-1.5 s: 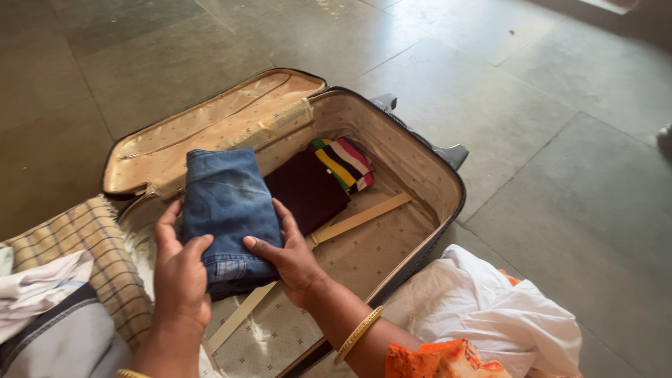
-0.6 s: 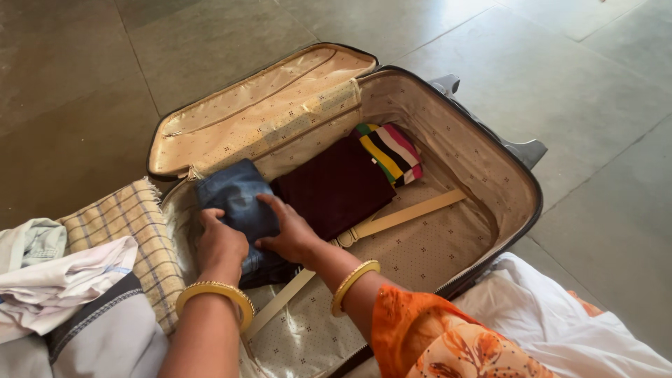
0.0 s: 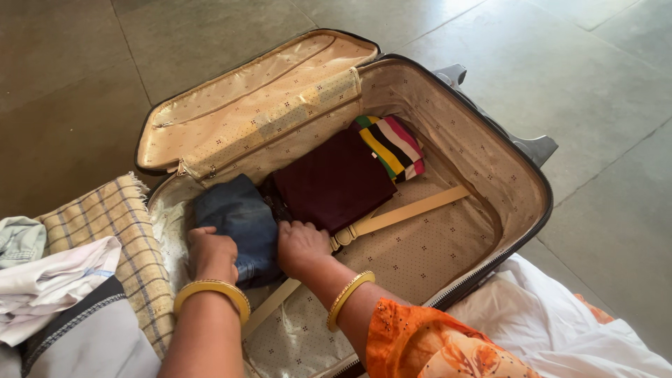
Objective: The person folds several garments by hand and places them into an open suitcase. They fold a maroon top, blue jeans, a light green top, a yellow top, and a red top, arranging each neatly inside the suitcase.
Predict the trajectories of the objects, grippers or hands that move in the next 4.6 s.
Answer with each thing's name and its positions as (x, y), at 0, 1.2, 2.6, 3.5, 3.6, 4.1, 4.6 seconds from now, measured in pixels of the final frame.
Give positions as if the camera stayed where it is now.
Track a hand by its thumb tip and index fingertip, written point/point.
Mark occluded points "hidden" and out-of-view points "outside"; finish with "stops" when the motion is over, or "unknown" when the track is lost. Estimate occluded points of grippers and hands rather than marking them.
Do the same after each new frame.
beige suitcase straps with buckle: (342, 236) (336, 239) (347, 236) (332, 238) (340, 232) (364, 221) (343, 225)
multicolored striped garment: (392, 147) (392, 147) (392, 147) (382, 132) (385, 133) (389, 131) (385, 141)
left hand: (223, 247)/(212, 232) (232, 246)/(228, 232) (321, 185)/(319, 176) (399, 159)/(395, 140) (399, 158)/(395, 140) (395, 161)/(396, 160) (365, 181)/(364, 199)
right hand: (288, 251)/(287, 229) (248, 284)/(241, 280) (383, 229)/(380, 206) (418, 152)/(419, 145) (421, 142)/(421, 132) (407, 140)/(403, 134) (396, 152)/(406, 130)

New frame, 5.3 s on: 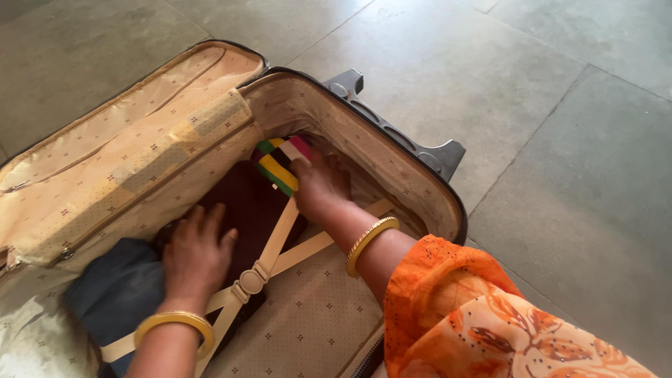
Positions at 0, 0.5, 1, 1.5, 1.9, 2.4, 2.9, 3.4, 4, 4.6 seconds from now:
folded blue jeans: (121, 296) (107, 315) (149, 301) (135, 301) (138, 299) (145, 295) stops
multicolored striped garment: (286, 162) (302, 170) stops
left hand: (235, 227)/(219, 204) (188, 247)/(153, 244) (100, 296)/(84, 307) (95, 315)/(67, 318) (155, 271)/(115, 265) (157, 266)/(132, 255) (16, 318)/(20, 295) outside outside unknown
right hand: (296, 195)/(293, 169) (265, 240)/(249, 199) (209, 297)/(187, 248) (188, 334)/(166, 281) (193, 331)/(173, 275) (189, 319)/(171, 268) (67, 356)/(29, 298) outside outside unknown

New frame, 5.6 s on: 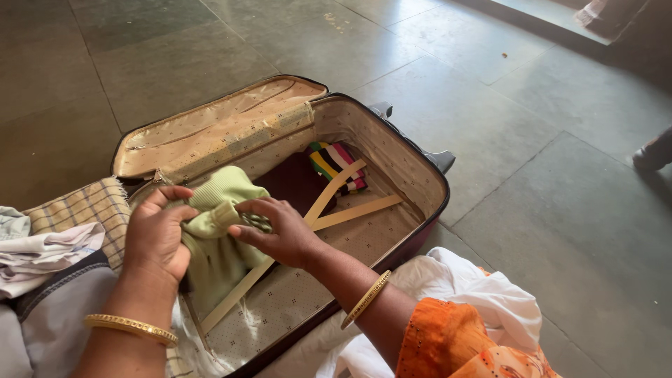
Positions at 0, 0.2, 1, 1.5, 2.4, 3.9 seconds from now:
light green ribbed garment: (223, 231) (227, 234) (232, 237) (243, 260) (228, 232) (246, 228)
left hand: (196, 207)/(189, 194) (204, 212)/(199, 199) (207, 193)/(211, 203) (237, 209)/(219, 211) (131, 198)/(146, 188) (198, 203)/(201, 189)
right hand: (231, 236)/(237, 212) (241, 236)/(245, 221) (264, 207)/(256, 189) (257, 222)/(248, 205) (285, 200)/(287, 185) (262, 185)/(256, 182)

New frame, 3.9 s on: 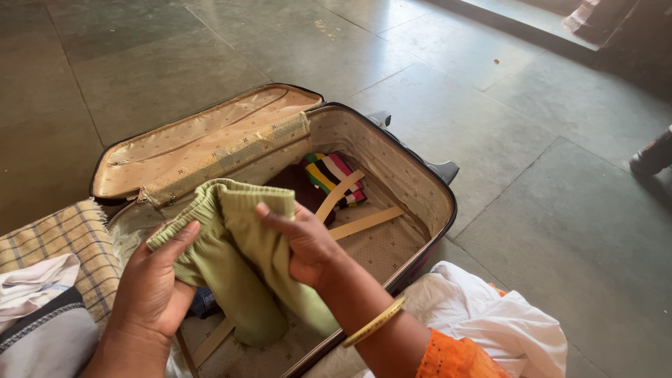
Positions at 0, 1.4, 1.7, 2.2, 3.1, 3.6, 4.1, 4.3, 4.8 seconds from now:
light green ribbed garment: (244, 252) (213, 229) (210, 223) (217, 218) (221, 226) (246, 225) (254, 231) (250, 234) (245, 237)
left hand: (192, 227)/(195, 212) (184, 229)/(165, 182) (168, 224)/(156, 175) (167, 227)/(162, 180) (205, 231)/(183, 196) (218, 233)/(195, 199) (252, 249)/(216, 230) (247, 252)/(232, 242) (213, 229)/(229, 241)
right hand: (262, 207)/(255, 203) (200, 287)/(256, 204) (205, 306)/(269, 204) (246, 239)/(271, 200) (238, 260)/(248, 214) (279, 226)/(257, 223) (266, 240)/(247, 233) (253, 241)/(255, 208) (219, 286)/(238, 210)

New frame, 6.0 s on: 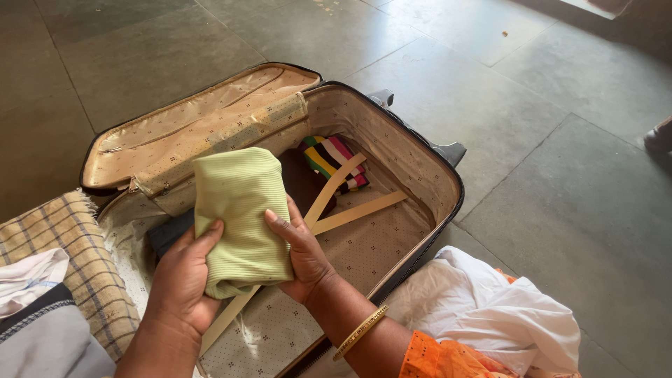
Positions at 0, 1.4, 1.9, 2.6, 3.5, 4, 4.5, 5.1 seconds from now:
light green ribbed garment: (243, 220) (236, 254) (216, 278) (234, 297) (279, 326) (264, 335) (274, 337) (260, 344)
beige suitcase straps with buckle: (311, 227) (311, 227) (311, 227) (311, 227) (311, 227) (311, 227) (334, 232) (311, 235)
left hand: (215, 223)/(230, 217) (244, 259)/(220, 192) (204, 224)/(177, 221) (251, 291)/(226, 256) (253, 331)/(246, 315) (230, 322)/(225, 320) (244, 316)/(235, 302) (225, 307)/(217, 307)
right hand: (268, 211)/(265, 187) (232, 268)/(232, 234) (226, 273)/(237, 231) (251, 260)/(246, 251) (296, 294)/(287, 264) (286, 313)/(276, 283) (282, 324)/(277, 313) (281, 329)/(271, 325)

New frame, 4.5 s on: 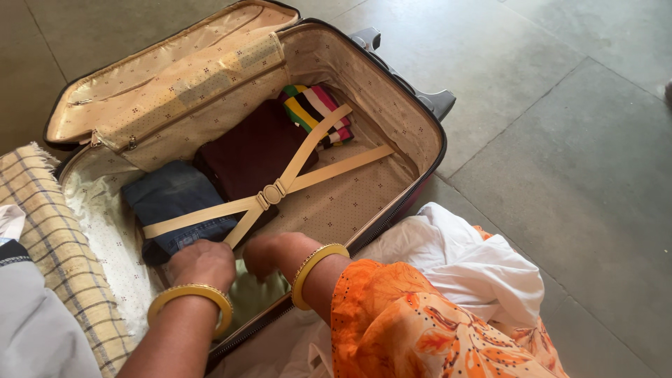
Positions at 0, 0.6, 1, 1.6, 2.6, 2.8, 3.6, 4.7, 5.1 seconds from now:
light green ribbed garment: (250, 294) (235, 301) (253, 297) (212, 315) stops
yellow ribbed garment: outside outside outside outside outside outside outside outside (95, 138)
left hand: (216, 275)/(209, 261) (195, 265)/(190, 265) (212, 278)/(212, 278) (206, 237)/(208, 236) outside outside outside outside (84, 227)/(152, 200)
right hand: (260, 281)/(256, 271) (259, 286)/(250, 282) (268, 291)/(256, 290) (225, 237)/(225, 229) outside outside outside unknown

